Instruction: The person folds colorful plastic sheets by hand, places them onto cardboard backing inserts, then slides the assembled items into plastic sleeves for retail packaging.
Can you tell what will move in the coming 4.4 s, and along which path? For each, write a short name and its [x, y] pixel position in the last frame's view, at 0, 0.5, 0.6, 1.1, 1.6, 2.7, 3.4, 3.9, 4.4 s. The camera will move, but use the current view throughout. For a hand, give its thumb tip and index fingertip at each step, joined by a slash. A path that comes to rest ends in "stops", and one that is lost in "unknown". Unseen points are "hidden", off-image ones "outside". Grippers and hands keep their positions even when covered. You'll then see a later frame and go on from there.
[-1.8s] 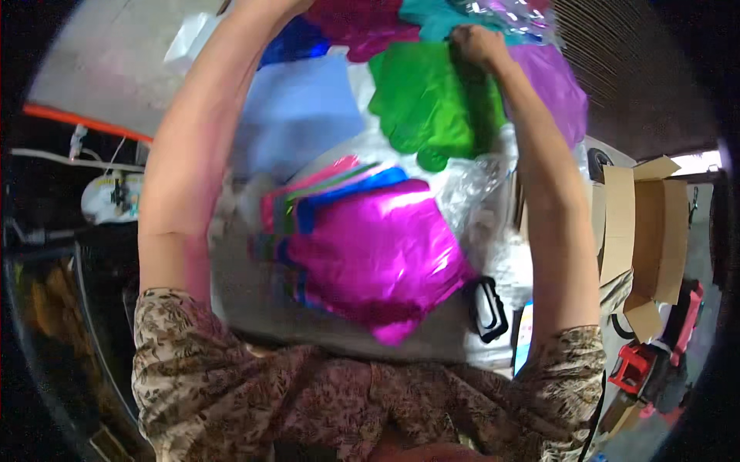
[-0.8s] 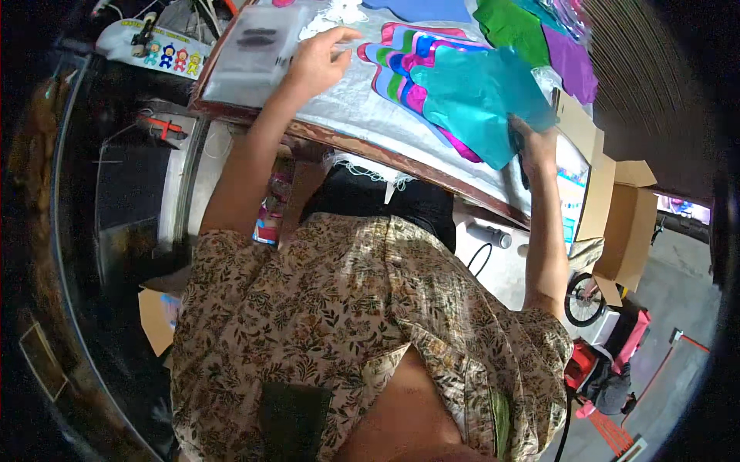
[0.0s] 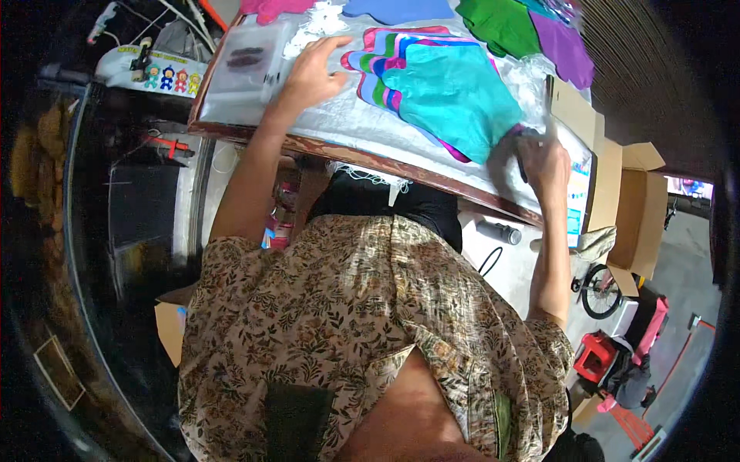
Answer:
teal foil sheet: [456, 97] [456, 97] [456, 97] [418, 77] [409, 80] [415, 80] [415, 82] [422, 85] [416, 87]
stack of colorful foil sheets: [437, 95] [429, 84] [425, 84] [410, 81] [405, 84] [409, 83] [406, 85] stops
left hand: [338, 70]/[349, 38] [339, 73]/[355, 39] [338, 74]/[354, 41] [338, 76]/[351, 39] [337, 74]/[356, 34] [342, 62]/[349, 41] [345, 65]/[348, 44] [363, 111]/[360, 93] [358, 114]/[350, 81]
right hand: [519, 143]/[535, 120] [499, 133]/[507, 87] [496, 132]/[503, 86] [476, 118]/[488, 81] [478, 110]/[483, 73] [481, 110]/[482, 77] [485, 96]/[482, 72] [481, 78]/[474, 76] [485, 102]/[480, 75]

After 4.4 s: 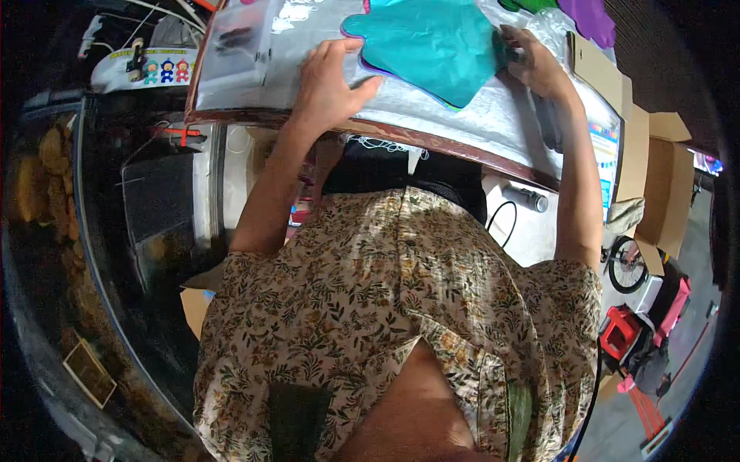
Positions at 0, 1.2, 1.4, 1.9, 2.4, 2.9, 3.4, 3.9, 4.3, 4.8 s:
left hand: [374, 80]/[359, 48] [366, 29]/[358, 16] [365, 29]/[356, 13] [359, 30]/[356, 15] [359, 45]/[345, 38] [368, 56]/[354, 44] [367, 60]/[356, 43] [378, 74]/[365, 44] [375, 75]/[362, 41] [368, 72]/[382, 59]
right hand: [510, 57]/[501, 28] [513, 60]/[505, 31] [513, 60]/[505, 32] [510, 60]/[504, 34] [505, 73]/[492, 42] [491, 81]/[478, 65] [498, 66]/[492, 46] [507, 49]/[507, 37] [510, 49]/[506, 34] [489, 85]/[467, 65]

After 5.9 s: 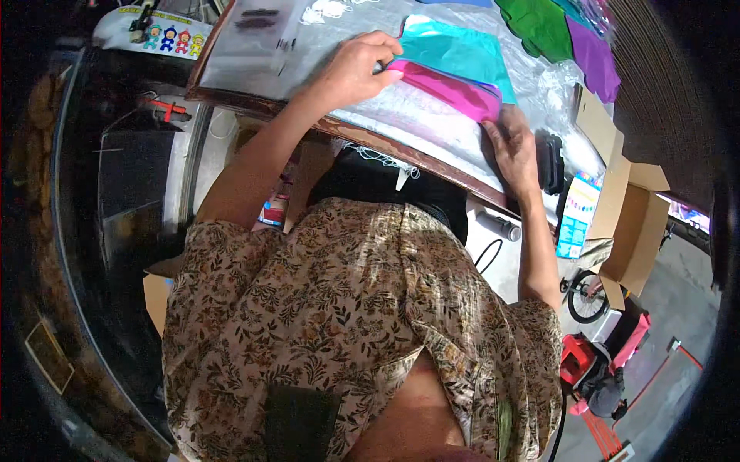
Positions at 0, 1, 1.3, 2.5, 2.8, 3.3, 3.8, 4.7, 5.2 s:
stack of colorful foil sheets: [449, 74] [448, 69] [459, 69] [451, 68] [454, 73] [457, 79] [455, 86] [456, 80] [462, 86]
left hand: [401, 74]/[387, 67] [399, 61]/[381, 58] [398, 59]/[381, 57] [436, 93]/[440, 78] [440, 99]/[444, 82] [447, 104]/[445, 91] [441, 96]/[445, 82] [442, 61]/[448, 46] [457, 75]/[460, 61]
right hand: [489, 121]/[490, 114] [483, 115]/[493, 117] [425, 126]/[444, 81] [455, 137]/[468, 98] [491, 58]/[513, 46] [491, 47]/[497, 44] [486, 97]/[483, 89] [450, 101]/[454, 96] [448, 107]/[452, 96]

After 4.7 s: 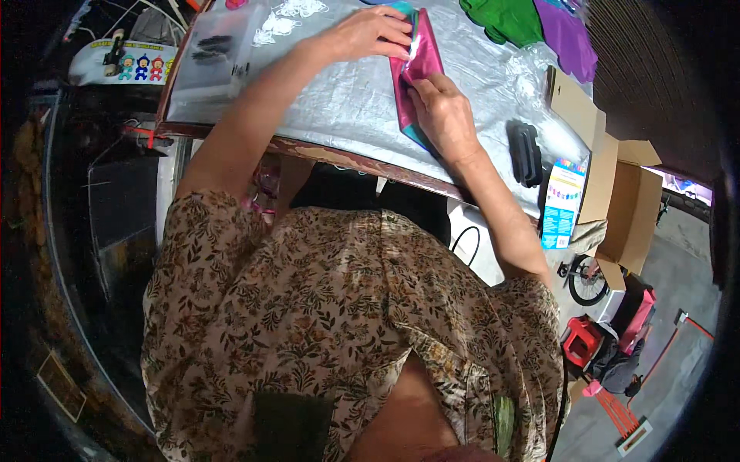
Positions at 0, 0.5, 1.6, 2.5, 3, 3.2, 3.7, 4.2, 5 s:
left hand: [401, 55]/[406, 39] [416, 67]/[419, 53] [416, 97]/[421, 85] [420, 109]/[421, 93] [422, 103]/[421, 90] [419, 100]/[419, 88] [419, 105]/[422, 90] [417, 56]/[419, 46] [420, 57]/[424, 45]
right hand: [412, 94]/[415, 87] [410, 100]/[413, 88] [442, 90]/[448, 101] [436, 24]/[447, 37] [442, 77]/[456, 96] [439, 108]/[457, 125] [446, 27]/[455, 37] [422, 79]/[429, 53] [420, 82]/[421, 55]

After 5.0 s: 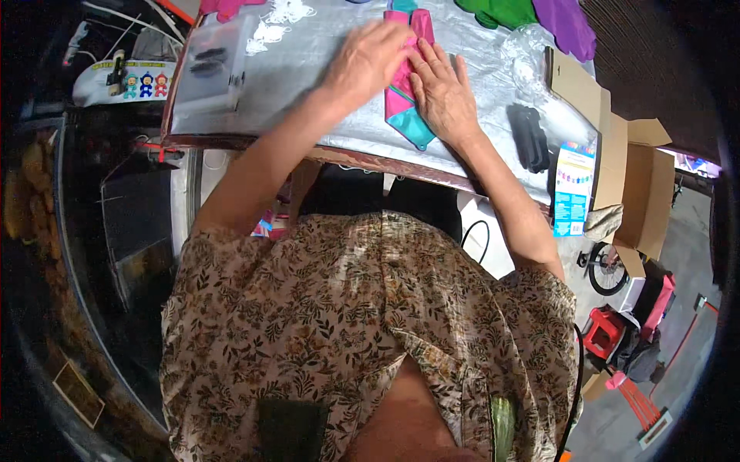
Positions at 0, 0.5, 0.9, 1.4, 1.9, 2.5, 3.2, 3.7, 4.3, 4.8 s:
stack of colorful foil sheets: [410, 73] [416, 73] [417, 75] [413, 73] [408, 74] [409, 64] [410, 27] [412, 30] [399, 50] [400, 76]
left hand: [407, 49]/[409, 36] [404, 76]/[410, 62] [404, 74]/[413, 63] [401, 69]/[412, 59] [376, 73]/[389, 71] [380, 80]/[382, 71] [399, 45]/[376, 49] [404, 23]/[375, 19] [372, 35]/[382, 41] [379, 45]/[394, 44]
right hand: [412, 75]/[410, 47] [426, 17]/outside [430, 32]/[455, 10] [450, 90]/[446, 61] [451, 75]/[425, 64] [451, 80]/[429, 65] [430, 57]/[437, 57] [428, 54]/[434, 52] [429, 83]/[432, 93] [435, 124]/[437, 114]

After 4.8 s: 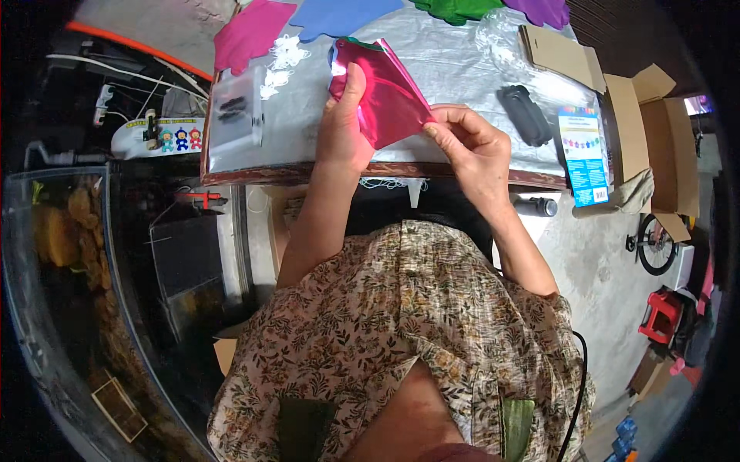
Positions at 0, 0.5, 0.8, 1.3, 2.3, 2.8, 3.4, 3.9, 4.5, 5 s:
stack of colorful foil sheets: [383, 92] [386, 100] [396, 106] [408, 120] [412, 124] [435, 108] [431, 93] [425, 107] [417, 111] [415, 107]
left hand: [355, 68]/[371, 63] [358, 72]/[372, 67] [369, 80]/[381, 74] [393, 94]/[404, 88] [414, 103]/[421, 100] [415, 147]/[425, 137] [408, 82]/[409, 69] [404, 123]/[408, 114] [403, 142]/[393, 138] [409, 141]/[393, 135]
right hand: [428, 129]/[429, 120] [437, 129]/[439, 123] [437, 105]/[434, 95] [431, 105]/[427, 105] [443, 97]/[440, 96] [468, 89]/[461, 87] [466, 77]/[465, 70] [466, 120]/[464, 106] [450, 134]/[455, 131] [445, 122]/[454, 123]

